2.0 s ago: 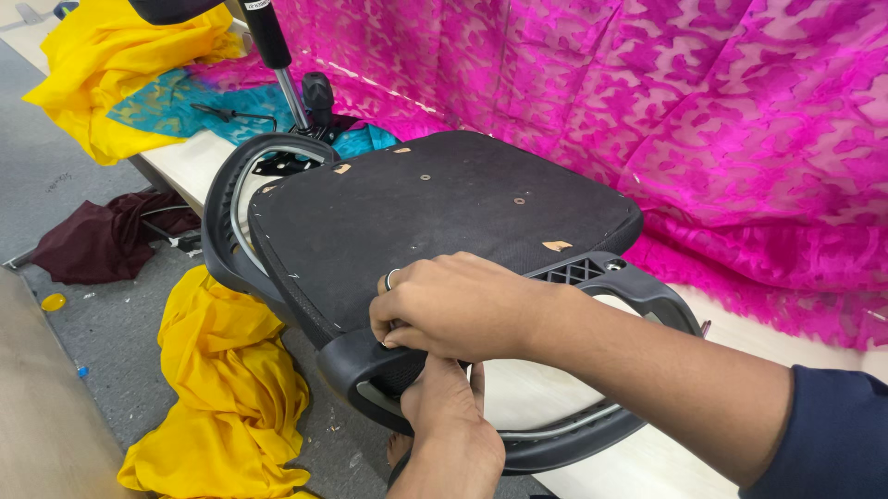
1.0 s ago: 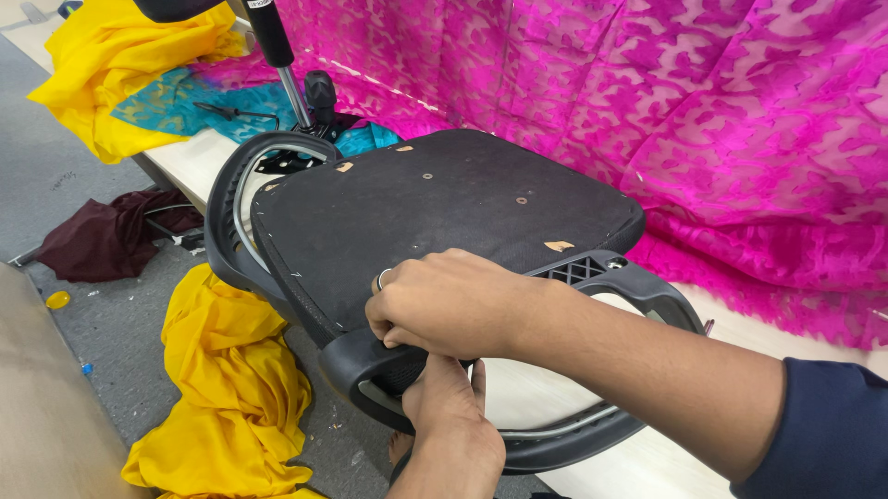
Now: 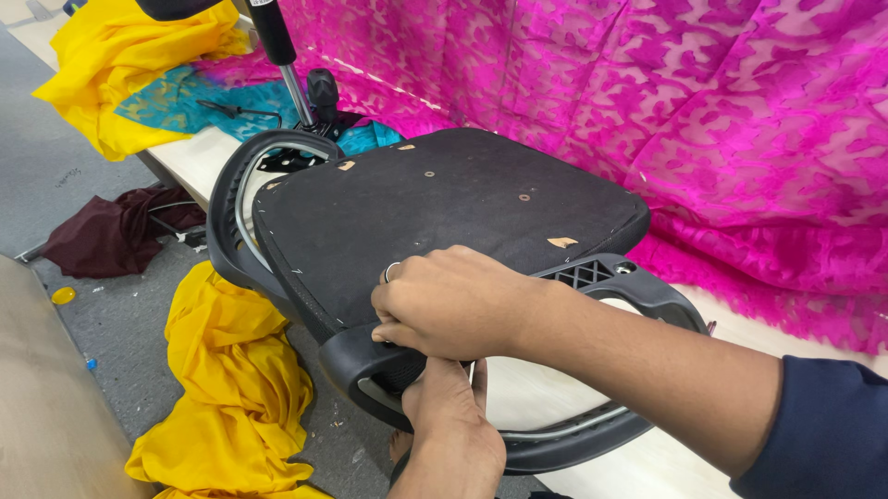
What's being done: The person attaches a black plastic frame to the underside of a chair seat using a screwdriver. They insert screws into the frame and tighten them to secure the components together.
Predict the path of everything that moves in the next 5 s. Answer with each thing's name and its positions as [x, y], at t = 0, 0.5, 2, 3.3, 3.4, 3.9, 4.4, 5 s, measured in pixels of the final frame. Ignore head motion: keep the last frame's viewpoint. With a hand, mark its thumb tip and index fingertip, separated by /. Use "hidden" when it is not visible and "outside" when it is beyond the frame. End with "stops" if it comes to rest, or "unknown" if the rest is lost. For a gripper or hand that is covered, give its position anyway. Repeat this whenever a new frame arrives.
black plastic armrest frame: [524, 351] [523, 352] [512, 310] [506, 304] [510, 304] [506, 301] [492, 292] [473, 301]
left hand: [447, 327]/[472, 347] [444, 326]/[466, 342] [458, 304]/[463, 335] [449, 299]/[459, 338] [452, 299]/[461, 337] [451, 298]/[470, 327] [525, 293]/[515, 307] [524, 261]/[512, 284]
right hand: [381, 343]/[405, 326] [380, 342]/[407, 329] [616, 268]/[584, 337] [616, 250]/[556, 273] [585, 254]/[543, 271] [561, 252]/[537, 270] [553, 242]/[531, 264] [540, 253]/[521, 281]

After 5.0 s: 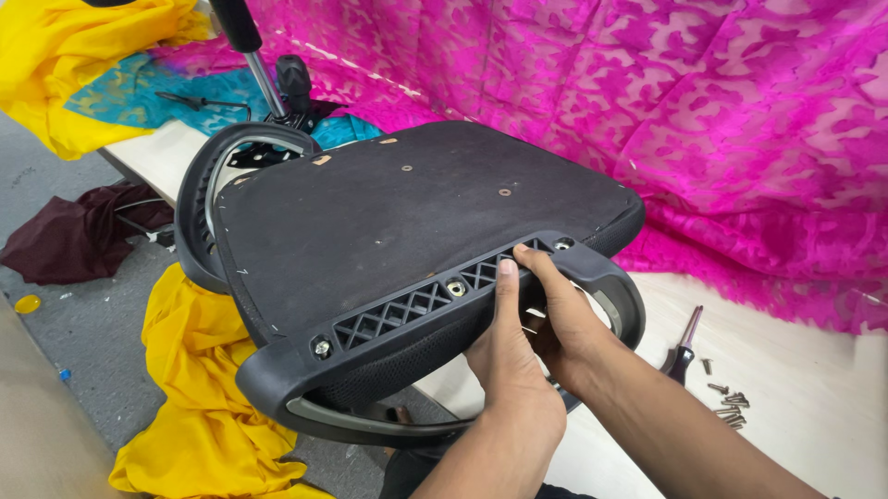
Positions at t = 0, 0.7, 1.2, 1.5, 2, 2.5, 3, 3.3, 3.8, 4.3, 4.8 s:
black chair seat: [413, 227] [407, 227] [399, 227] [394, 225] [388, 222] [391, 220] [391, 220] [390, 221] [389, 221] [387, 231] [390, 231]
black plastic armrest frame: [457, 304] [436, 295] [427, 291] [421, 292] [417, 291] [418, 291] [419, 290] [418, 291] [417, 291] [408, 305] [389, 323]
silver screw: hidden hidden hidden hidden hidden hidden [729, 434] [729, 426] [747, 415] [685, 329] hidden
left hand: [507, 261]/[495, 284] [483, 257]/[491, 286] [473, 251]/[482, 287] [465, 253]/[477, 289] [461, 253]/[478, 301] [461, 249]/[482, 308] [460, 249]/[483, 303] [462, 246]/[480, 295] [461, 250]/[476, 296] [455, 266]/[469, 299] [443, 289]/[445, 317]
right hand: [523, 252]/[505, 280] [543, 295]/[532, 307] [611, 337]/[597, 340] [644, 351]/[635, 356] [725, 388]/[723, 386] [705, 426]/[751, 433] [712, 431]/[741, 429] [716, 426]/[734, 427] [738, 409]/[745, 406] [696, 343]/[675, 321] [664, 214]/[618, 274]

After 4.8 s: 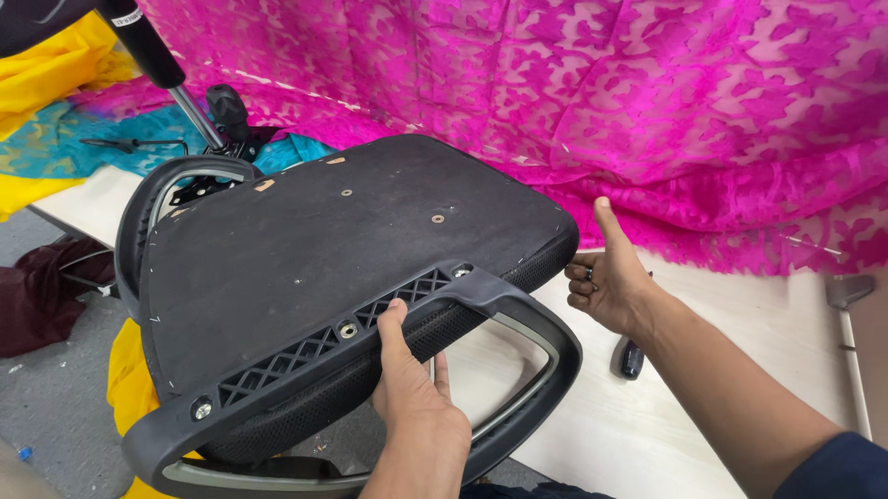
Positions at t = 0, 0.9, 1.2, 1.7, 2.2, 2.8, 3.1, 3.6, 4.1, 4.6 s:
black chair seat: [340, 252] [327, 257] [327, 276] [346, 303] [364, 301] stops
black plastic armrest frame: [352, 344] [289, 357] [281, 382] [292, 432] [332, 446] [338, 440] stops
silver screw: hidden hidden hidden hidden hidden hidden [506, 384] [467, 396] [459, 399] [443, 410]
left hand: [400, 302]/[410, 328] [340, 315]/[349, 332] [333, 347]/[342, 367] [347, 396]/[343, 406] [385, 414]/[379, 423] [384, 404]/[385, 419] [374, 398]/[384, 412] [373, 397]/[384, 416] [375, 395]/[389, 415] [371, 397]/[388, 429]
right hand: [608, 196]/[575, 259] [538, 261]/[560, 294] [532, 291]/[555, 326] [540, 375]/[559, 405] [568, 408]/[562, 427] [558, 390]/[532, 380] [489, 395]/[506, 361] [468, 398]/[465, 385] [466, 400]/[462, 375] [448, 413]/[443, 397]

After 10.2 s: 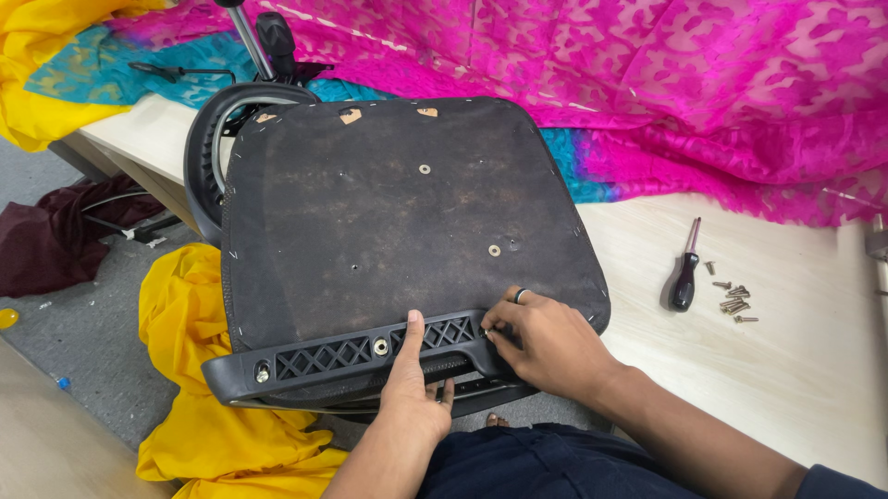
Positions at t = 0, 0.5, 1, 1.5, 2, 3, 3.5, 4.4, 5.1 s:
black chair seat: [408, 220] [411, 221] [408, 221] [403, 219] [402, 217] [396, 216] [385, 220] [374, 218] [373, 217]
black plastic armrest frame: [382, 359] [385, 358] [382, 357] [382, 355] [384, 355] [354, 356] [344, 362] [331, 360] [327, 358]
left hand: [413, 314]/[429, 350] [417, 316]/[429, 350] [414, 312]/[428, 349] [414, 309]/[430, 341] [414, 308]/[434, 344] [353, 340]/[390, 362] [381, 331]/[375, 387] [379, 344]/[404, 366] [378, 341]/[396, 381]
right hand: [489, 336]/[486, 325] [495, 339]/[489, 325] [489, 338]/[495, 327] [488, 335]/[494, 327] [499, 336]/[497, 321] [629, 310]/[622, 292] [652, 315]/[682, 282] [659, 318]/[670, 288] [677, 330]/[686, 297]

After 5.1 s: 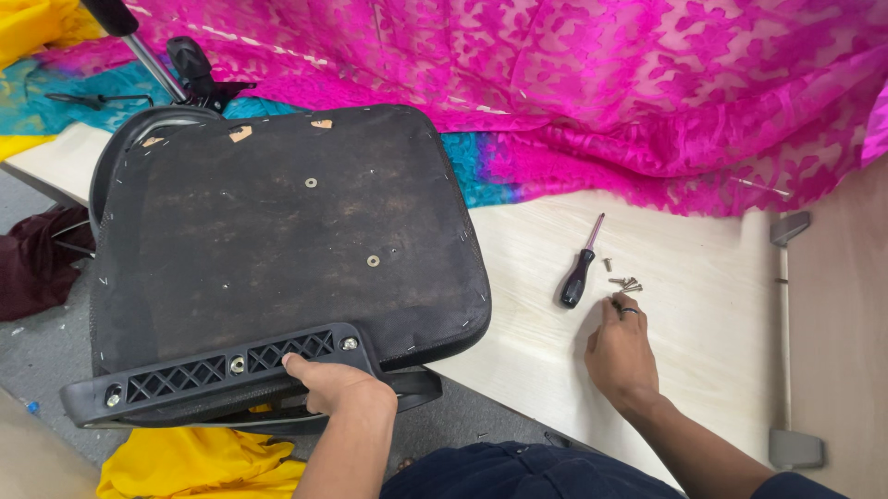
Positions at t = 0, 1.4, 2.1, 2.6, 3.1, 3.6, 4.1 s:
black chair seat: [287, 236] [303, 239] [325, 232] [327, 233] [332, 238] [332, 236] [338, 232]
black plastic armrest frame: [240, 377] [263, 377] [302, 368] [317, 365] [319, 369] [317, 373] [324, 367]
silver screw: hidden hidden [557, 308] [434, 299] [322, 346] [309, 361] [309, 350]
left hand: [288, 358]/[321, 395] [253, 416]/[339, 378] [240, 405]/[310, 377] [242, 348]/[296, 380] [279, 338]/[307, 368] [275, 342]/[309, 365] [252, 378]/[297, 386]
right hand: [601, 332]/[610, 299] [594, 319]/[601, 301] [547, 302]/[548, 294] [441, 297]/[445, 283] [327, 357]/[327, 337] [309, 372]/[310, 355] [315, 354]/[316, 337]

